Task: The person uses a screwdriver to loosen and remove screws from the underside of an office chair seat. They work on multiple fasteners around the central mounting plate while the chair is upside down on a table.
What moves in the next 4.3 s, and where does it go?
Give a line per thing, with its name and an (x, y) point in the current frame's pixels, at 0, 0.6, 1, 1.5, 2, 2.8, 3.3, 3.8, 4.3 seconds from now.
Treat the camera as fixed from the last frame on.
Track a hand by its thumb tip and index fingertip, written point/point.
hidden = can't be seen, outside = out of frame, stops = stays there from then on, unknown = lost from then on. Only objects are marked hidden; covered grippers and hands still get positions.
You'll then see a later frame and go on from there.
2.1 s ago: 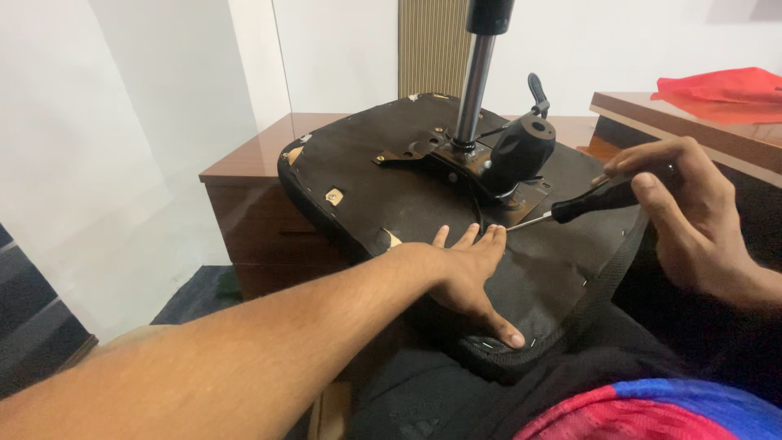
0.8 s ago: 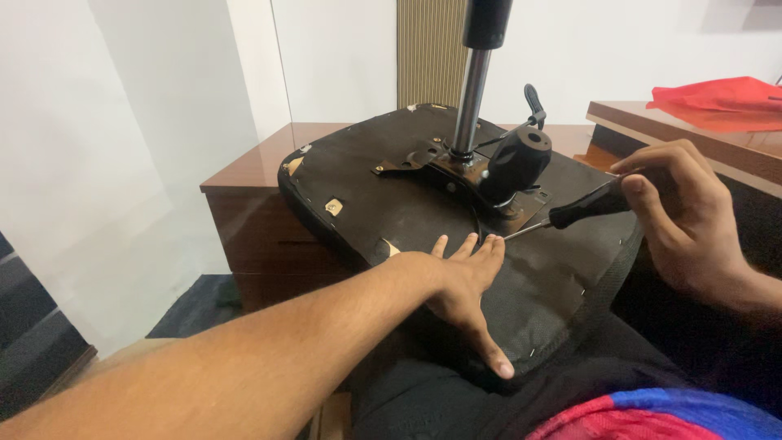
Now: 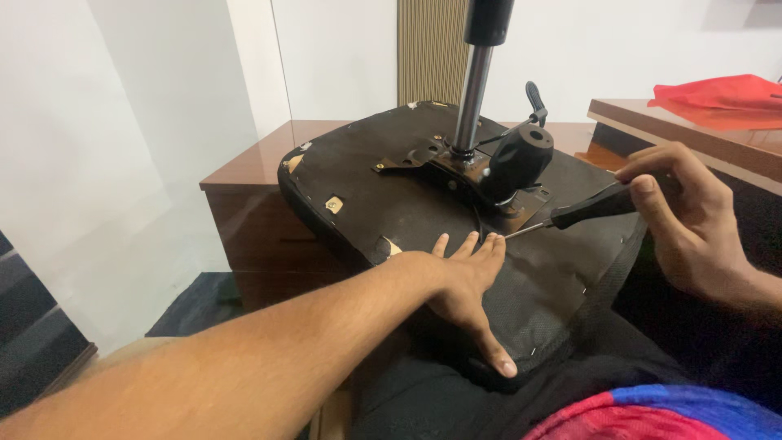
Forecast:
right hand: (636, 182)/(626, 177) (622, 188)/(635, 150) (639, 190)/(620, 185) (621, 186)/(639, 150) (633, 188)/(622, 176) (622, 187)/(642, 149) (629, 191)/(649, 152) (620, 189)/(629, 170) (622, 195)/(634, 157)

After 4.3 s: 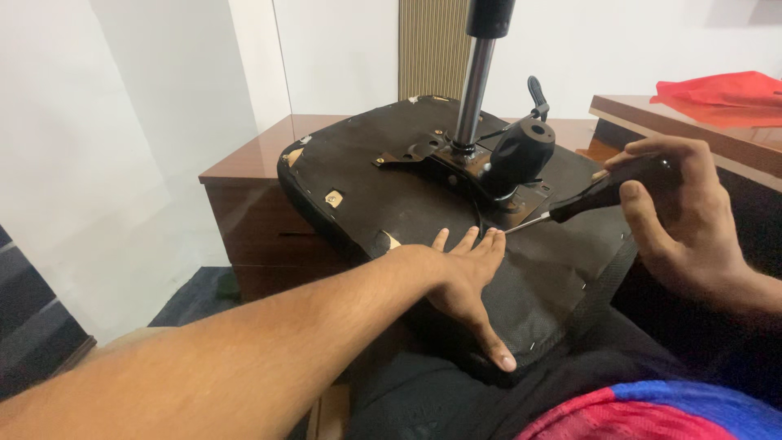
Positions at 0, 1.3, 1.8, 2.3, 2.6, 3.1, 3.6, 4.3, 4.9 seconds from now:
right hand: (625, 189)/(639, 150) (635, 183)/(632, 164) (628, 181)/(637, 154) (637, 180)/(633, 149) (637, 178)/(628, 167) (624, 184)/(636, 145) (636, 184)/(628, 159) (619, 185)/(640, 138) (628, 185)/(632, 162)

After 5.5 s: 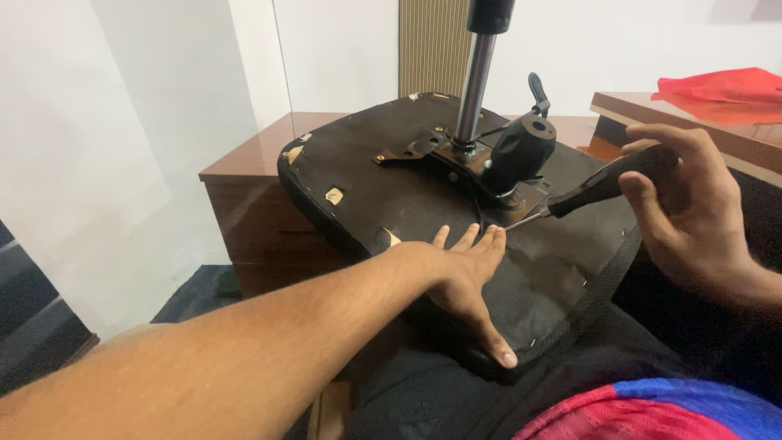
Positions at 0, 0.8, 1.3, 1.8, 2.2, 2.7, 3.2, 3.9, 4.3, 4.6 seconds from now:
right hand: (622, 181)/(640, 134) (626, 173)/(628, 157) (624, 182)/(646, 143) (634, 183)/(632, 165) (623, 182)/(633, 148) (631, 183)/(636, 144) (627, 179)/(632, 157) (629, 181)/(635, 149) (630, 172)/(631, 149) (619, 176)/(640, 126)

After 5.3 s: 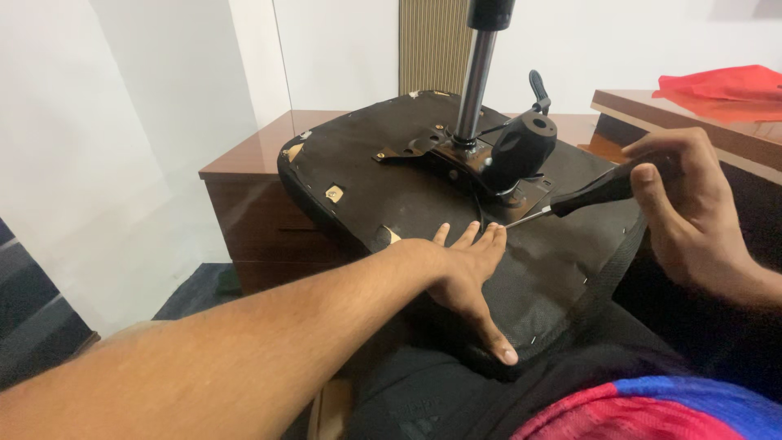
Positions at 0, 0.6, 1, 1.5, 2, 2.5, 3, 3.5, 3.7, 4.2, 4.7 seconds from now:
right hand: (637, 172)/(641, 156) (629, 176)/(647, 135) (630, 179)/(640, 156) (619, 184)/(646, 132) (623, 182)/(630, 156) (606, 192)/(638, 130) (611, 194)/(632, 153) (620, 178)/(627, 150) (619, 181)/(638, 138) (627, 184)/(631, 161) (625, 177)/(638, 145)

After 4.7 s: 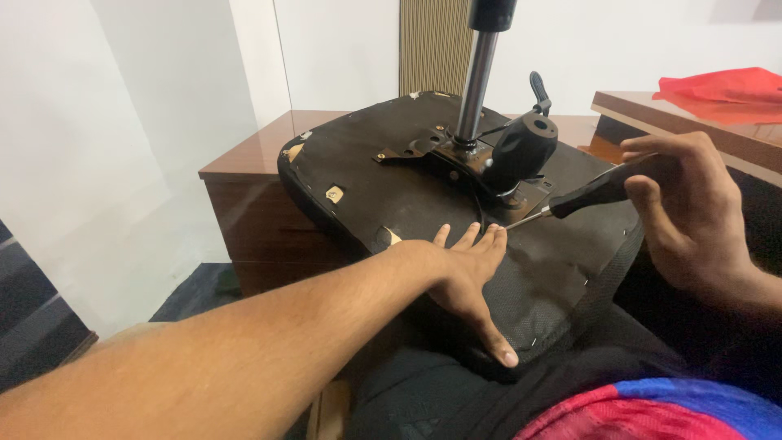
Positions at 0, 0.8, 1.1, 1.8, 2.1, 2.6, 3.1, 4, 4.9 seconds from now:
right hand: (627, 179)/(641, 148) (636, 178)/(632, 163) (625, 185)/(637, 142) (638, 176)/(633, 161) (626, 185)/(633, 138) (636, 185)/(626, 168) (625, 184)/(631, 152) (627, 182)/(634, 164) (643, 174)/(628, 162)

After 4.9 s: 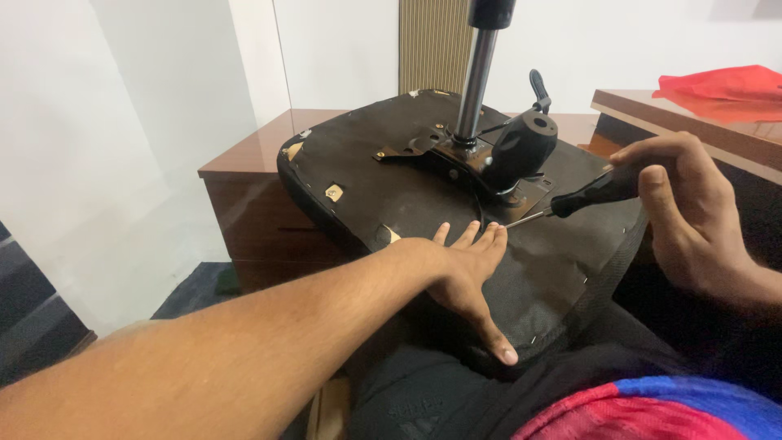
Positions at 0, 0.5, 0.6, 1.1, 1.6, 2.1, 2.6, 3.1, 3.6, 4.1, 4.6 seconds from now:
right hand: (644, 171)/(628, 159) (630, 169)/(627, 148) (631, 174)/(627, 141) (640, 171)/(634, 156) (629, 173)/(636, 135) (642, 167)/(637, 142) (631, 164)/(635, 142) (639, 169)/(641, 139) (634, 168)/(635, 158) (634, 172)/(649, 135) (642, 170)/(640, 150)

